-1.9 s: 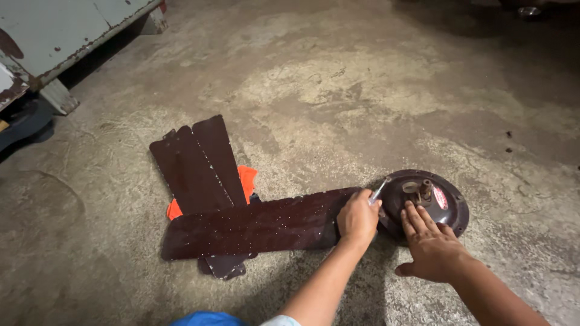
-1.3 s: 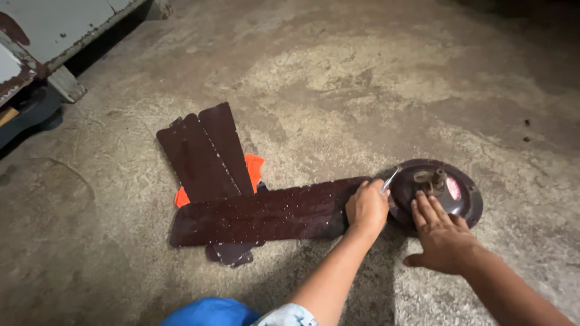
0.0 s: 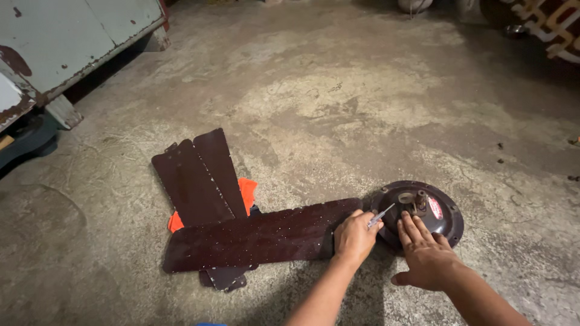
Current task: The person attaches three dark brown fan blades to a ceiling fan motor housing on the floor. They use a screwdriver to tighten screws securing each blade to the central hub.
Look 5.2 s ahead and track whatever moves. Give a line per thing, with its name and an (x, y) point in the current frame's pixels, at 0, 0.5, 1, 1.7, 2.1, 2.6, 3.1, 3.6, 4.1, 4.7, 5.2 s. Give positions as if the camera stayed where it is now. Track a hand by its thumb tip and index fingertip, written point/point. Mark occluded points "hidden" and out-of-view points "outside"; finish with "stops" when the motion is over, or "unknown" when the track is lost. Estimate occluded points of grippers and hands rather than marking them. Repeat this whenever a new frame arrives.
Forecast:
clear-handled screwdriver: (379, 216) (377, 215) (389, 198) (385, 213) (389, 214) (386, 215) (385, 216) (385, 216) (373, 219) stops
left hand: (382, 224)/(374, 222) (381, 220)/(371, 222) (367, 197)/(371, 197) (375, 226)/(380, 218) (375, 229)/(378, 220) (375, 228)/(381, 220) (381, 226)/(380, 223) (379, 224)/(380, 222) (378, 227)/(377, 224) (375, 232)/(373, 223) (374, 232)/(372, 223)
right hand: (394, 286)/(402, 221) (393, 276)/(400, 220) (403, 200)/(401, 202) (397, 199)/(396, 202) (394, 203)/(396, 202) (392, 203)/(394, 203) (391, 200)/(391, 206) (388, 200)/(398, 204) (381, 205)/(383, 209) (385, 204)/(387, 205) (381, 202)/(382, 202)

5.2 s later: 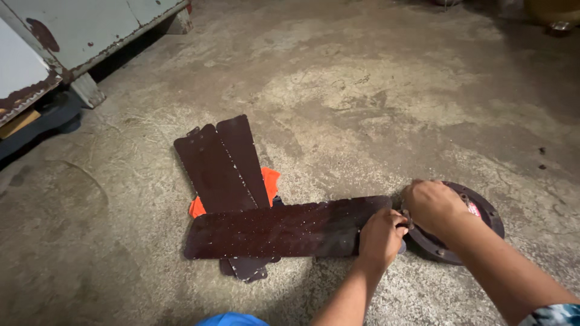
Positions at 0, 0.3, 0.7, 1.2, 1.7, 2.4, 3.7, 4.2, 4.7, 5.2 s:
right hand: (415, 200)/(416, 200) (421, 204)/(421, 205) (414, 201)/(411, 199) (424, 208)/(420, 207) (423, 209)/(420, 208) (414, 213)/(419, 208) (419, 216)/(423, 217) (414, 222)/(414, 220) stops

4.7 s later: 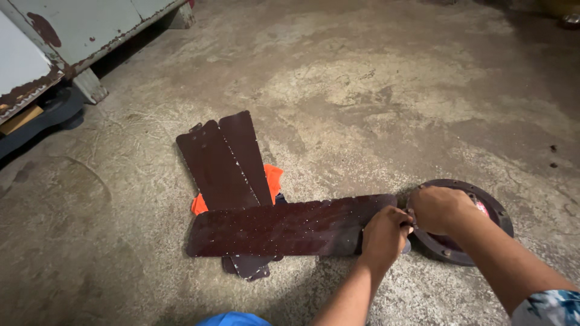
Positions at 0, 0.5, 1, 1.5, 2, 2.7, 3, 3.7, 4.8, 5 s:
dark brown fan blade: (292, 229) (293, 230) (287, 219) (295, 217) (302, 183) (376, 141) (374, 140) (383, 134) (426, 123) (422, 129)
round fan motor housing: (461, 222) (461, 222) (461, 222) (473, 212) (468, 213) (475, 213) (471, 213) (469, 214) (470, 217) (464, 219)
clear-handled screwdriver: (412, 218) (410, 219) (491, 179) (463, 178) (470, 178) hidden hidden hidden hidden hidden
left hand: (410, 229)/(410, 221) (410, 228)/(411, 222) (417, 227)/(411, 201) (393, 243)/(394, 243) (394, 230)/(370, 217) (447, 247)/(413, 219) (446, 249)/(411, 217) (450, 242)/(408, 215) (453, 238)/(408, 212) (440, 235)/(403, 205)
right hand: (420, 218)/(422, 215) (418, 221)/(422, 216) (478, 193)/(490, 191) (465, 194)/(465, 179) (472, 194)/(475, 188) (473, 194)/(492, 174) (471, 198)/(485, 189) (476, 188)/(481, 193) (472, 198)/(481, 199) (467, 181)/(486, 191)

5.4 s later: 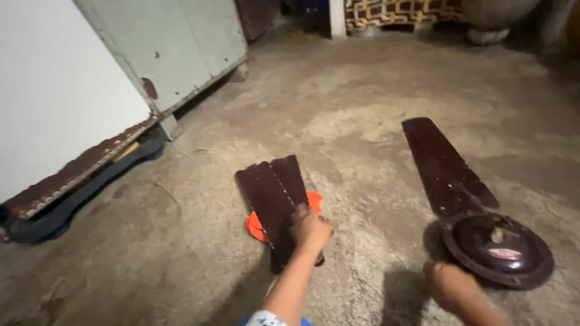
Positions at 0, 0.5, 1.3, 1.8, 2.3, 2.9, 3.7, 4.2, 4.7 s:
dark brown fan blade: (444, 167) (444, 167) (444, 167) (444, 167) (470, 167) (508, 178) (519, 171) stops
dark brown fan blade with white paint spots: (273, 208) (278, 214) (299, 208) (303, 201) (308, 197) (316, 192) (428, 128) (411, 169) (360, 214)
round fan motor housing: (497, 249) (497, 249) (497, 249) (497, 249) (509, 249) (500, 255) stops
left hand: (326, 223)/(311, 208) (277, 226)/(258, 221) (297, 216)/(293, 217) (313, 217)/(316, 220) (341, 220)/(339, 221) (351, 214)/(345, 211) (337, 184)/(344, 167) (325, 184)/(301, 167) (376, 235)/(369, 229)
right hand: (431, 280)/(434, 280) (403, 286)/(410, 282) (412, 304)/(419, 294) (428, 286)/(430, 282) (477, 274)/(462, 245) (445, 233)/(451, 233) (540, 78)/(539, 75) (497, 183)/(489, 179) (437, 245)/(429, 243)

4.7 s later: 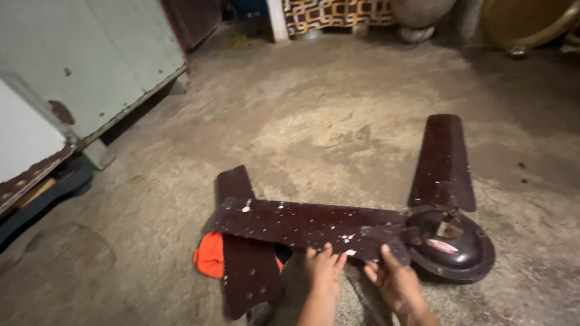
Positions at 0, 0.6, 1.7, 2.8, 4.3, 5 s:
dark brown fan blade with white paint spots: (308, 227) (301, 234) (312, 239) stops
left hand: (328, 245)/(321, 240) (327, 251)/(330, 254) (558, 277)/(568, 257) (547, 194)/(545, 174) (551, 192)/(543, 177) (550, 228)/(544, 205)
right hand: (386, 247)/(379, 246) (368, 252)/(364, 265) outside (551, 172)/(549, 159) (543, 179)/(552, 172) (563, 219)/(559, 216)

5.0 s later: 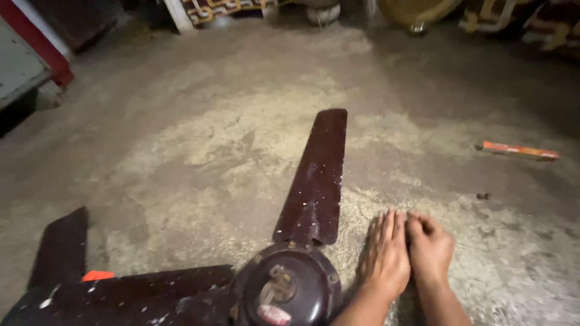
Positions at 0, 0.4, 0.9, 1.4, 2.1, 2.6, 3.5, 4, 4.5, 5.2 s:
dark brown fan blade with white paint spots: (127, 299) (127, 299) (127, 299) (127, 299) (127, 299) (127, 299) (120, 320) (108, 324) (118, 325) outside
small dark screws: hidden hidden hidden outside (251, 324) hidden hidden hidden hidden hidden
left hand: (396, 240)/(394, 211) (364, 268)/(374, 254) outside/(234, 320) (205, 317)/(235, 311) (202, 316)/(228, 309) outside/(236, 325) (186, 318)/(190, 306) outside (230, 314)/(226, 287) outside/(237, 294)
right hand: (416, 221)/(414, 217) (378, 257)/(370, 248) outside/(238, 325) outside/(267, 313) (284, 317)/(277, 309) outside/(277, 317) outside/(272, 320) outside/(257, 317) outside/(250, 325) outside/(278, 314)

